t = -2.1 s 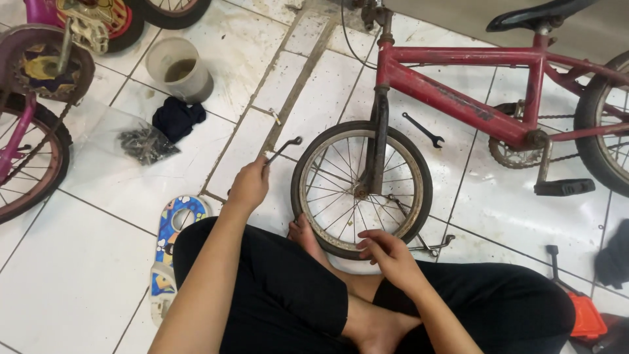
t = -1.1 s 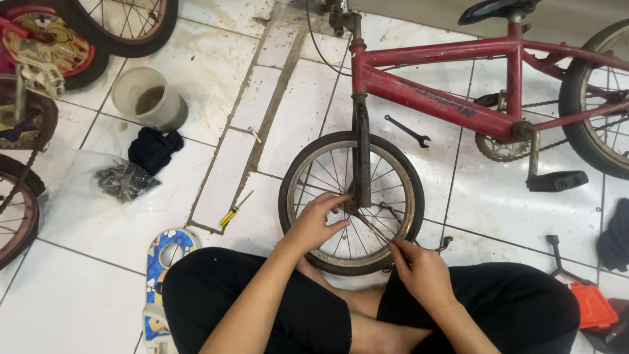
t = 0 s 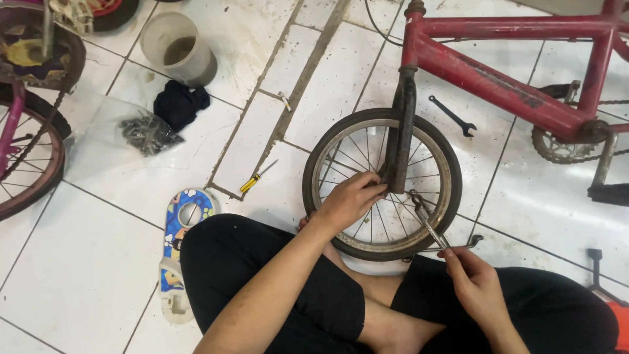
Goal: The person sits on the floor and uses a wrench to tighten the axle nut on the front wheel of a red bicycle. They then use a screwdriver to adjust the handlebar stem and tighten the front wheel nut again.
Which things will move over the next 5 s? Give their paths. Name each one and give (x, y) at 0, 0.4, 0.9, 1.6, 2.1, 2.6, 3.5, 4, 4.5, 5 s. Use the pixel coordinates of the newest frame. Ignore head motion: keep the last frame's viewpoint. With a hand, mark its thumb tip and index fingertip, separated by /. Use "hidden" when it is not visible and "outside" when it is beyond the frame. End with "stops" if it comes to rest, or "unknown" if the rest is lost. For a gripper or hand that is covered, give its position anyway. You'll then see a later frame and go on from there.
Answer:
long metal ring wrench: (439, 239) (437, 245) (443, 251) (444, 276) (421, 276) (398, 273) (374, 279) (353, 281) (348, 274) (347, 261)
small rusty tabbed washer: hidden hidden hidden (216, 245) (216, 245) (224, 240) (225, 246) (242, 245) (174, 174) (293, 262)
left hand: (381, 201)/(387, 187) (381, 201)/(386, 186) (376, 198)/(381, 185) (145, 233)/(161, 224) (257, 266)/(261, 267) (226, 244)/(224, 239) (225, 250)/(226, 246) (240, 252)/(241, 246) (170, 171)/(173, 170) (286, 258)/(294, 249)
right hand: (447, 253)/(438, 261) (441, 257)/(436, 262) (445, 263)/(439, 268) (449, 288)/(452, 300) (420, 287)/(418, 286) (402, 283)/(400, 290) (378, 290)/(376, 295) (356, 290)/(353, 295) (344, 282)/(341, 287) (314, 266)/(316, 242)

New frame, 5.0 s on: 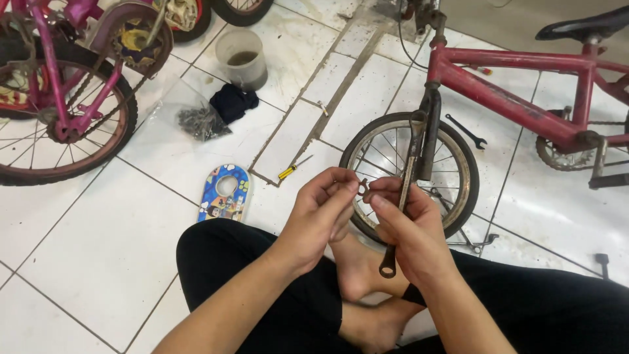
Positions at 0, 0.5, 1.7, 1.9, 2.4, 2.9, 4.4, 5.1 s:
long metal ring wrench: (403, 197) (435, 238) (428, 229) (430, 231) (452, 208) (442, 212) stops
small rusty tabbed washer: (363, 187) (396, 237) (407, 217) (412, 215) (414, 205) (415, 205) (408, 204) (409, 204)
rusty axle nut: hidden (339, 268) (400, 221) (403, 216) (407, 206) (399, 208) stops
left hand: (355, 186)/(361, 180) (334, 201)/(348, 214) (364, 192)/(403, 177) (365, 183)/(406, 167) (405, 206)/(409, 193) (395, 205)/(400, 201) (399, 211)/(396, 199) (397, 210)/(398, 192)
right hand: (375, 199)/(373, 186) (402, 241)/(400, 235) (410, 225)/(413, 217) (410, 228)/(415, 219) (418, 214)/(421, 204) (415, 215)/(445, 229) (406, 214)/(411, 200) (409, 212)/(414, 203)

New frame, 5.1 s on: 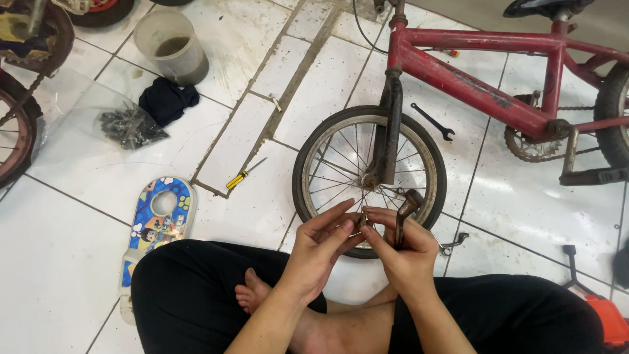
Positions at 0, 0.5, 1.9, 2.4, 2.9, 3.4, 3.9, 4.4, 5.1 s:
long metal ring wrench: (401, 226) (385, 238) (392, 236) (382, 223) (365, 210) (320, 254) (321, 259) (322, 260) (326, 275)
small rusty tabbed washer: (363, 221) (362, 219) (361, 228) (357, 218) (328, 196) (216, 164) (208, 162) (216, 158) (213, 158)
left hand: (351, 226)/(353, 203) (352, 227)/(357, 213) (356, 235)/(359, 224) (351, 224)/(357, 213) (326, 193)/(329, 188) (223, 162)/(224, 161) (216, 156)/(218, 155) (203, 151)/(209, 152) (299, 172)/(299, 159)
right hand: (365, 229)/(370, 218) (362, 229)/(374, 226) (364, 239)/(391, 253) (358, 224)/(359, 209) (347, 218)/(348, 202) (323, 261)/(315, 248) (327, 264)/(326, 264) (325, 270)/(333, 266) (344, 253)/(336, 247)

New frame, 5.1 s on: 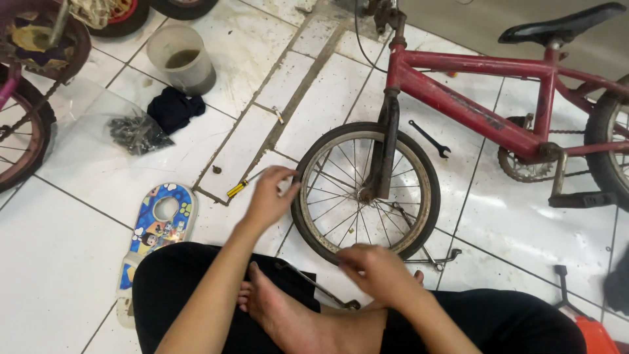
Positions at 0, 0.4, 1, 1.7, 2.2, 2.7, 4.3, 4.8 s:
red bicycle with black saddle: (472, 114) (472, 114) (472, 114) (472, 114) (472, 114) (472, 114) (493, 127) (484, 142)
left hand: (300, 185)/(300, 172) (362, 200)/(365, 186) (361, 187)/(359, 183) (360, 194)/(364, 189) (303, 185)/(281, 166) (205, 250)/(191, 242) (218, 245)/(203, 235) (215, 238)/(199, 230)
right hand: (341, 266)/(333, 261) (386, 215)/(384, 207) (392, 207)/(389, 202) (393, 195)/(388, 190) (453, 181)/(434, 165) (488, 71)/(431, 83) (409, 12)/(425, 6) (393, 21)/(404, 12)

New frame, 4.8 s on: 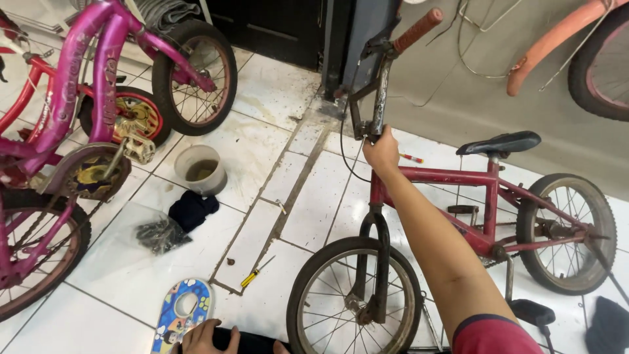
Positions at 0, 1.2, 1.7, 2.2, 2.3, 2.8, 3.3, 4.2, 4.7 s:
red bicycle with black saddle: (454, 224) (531, 250) (527, 239) (536, 244) (534, 247) (514, 236) (511, 233) (523, 264) (512, 222)
left hand: (235, 330)/(220, 323) (338, 342)/(325, 342) (342, 304)/(332, 294) (350, 266)/(341, 252) (380, 282)/(368, 217) (513, 164)/(484, 116) (506, 203)/(495, 158) (524, 335)/(505, 295) outside/(527, 353)
right hand: (369, 142)/(376, 135) (505, 132)/(555, 97) (510, 134)/(537, 132) (535, 147)/(584, 136) (530, 151)/(579, 134) (567, 197)/(605, 164) outside (600, 225)/(607, 241) (549, 133)/(570, 150)

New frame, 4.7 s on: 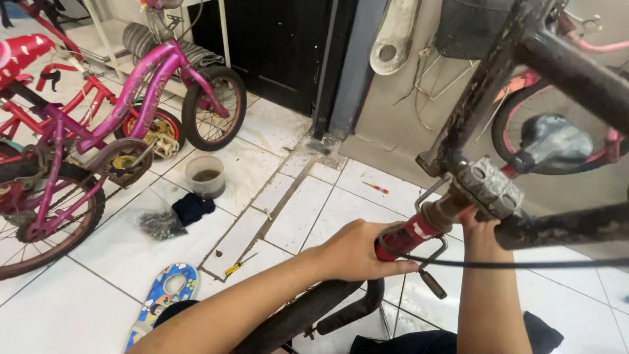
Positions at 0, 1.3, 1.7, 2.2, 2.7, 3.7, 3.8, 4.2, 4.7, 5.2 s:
red bicycle with black saddle: (432, 221) (348, 184) (351, 198) (361, 217) (369, 218) (382, 214) (383, 210) (374, 199) (381, 200) (397, 218)
left hand: (415, 271)/(403, 251) (366, 239)/(358, 211) (368, 244)/(350, 204) (341, 198)/(336, 203) (361, 193)/(326, 207) (353, 153)/(338, 159) (347, 149)/(338, 159) (326, 143)/(320, 157) (340, 145)/(323, 155) (367, 163)/(360, 165)
right hand: (453, 161)/(465, 172) (355, 139)/(340, 150) (446, 176)/(428, 155) (396, 153)/(411, 156) (420, 176)/(433, 175) (475, 171)/(489, 178) (483, 170)/(496, 176) (467, 160)/(477, 160) (478, 175)/(482, 172) (489, 216)/(491, 214)

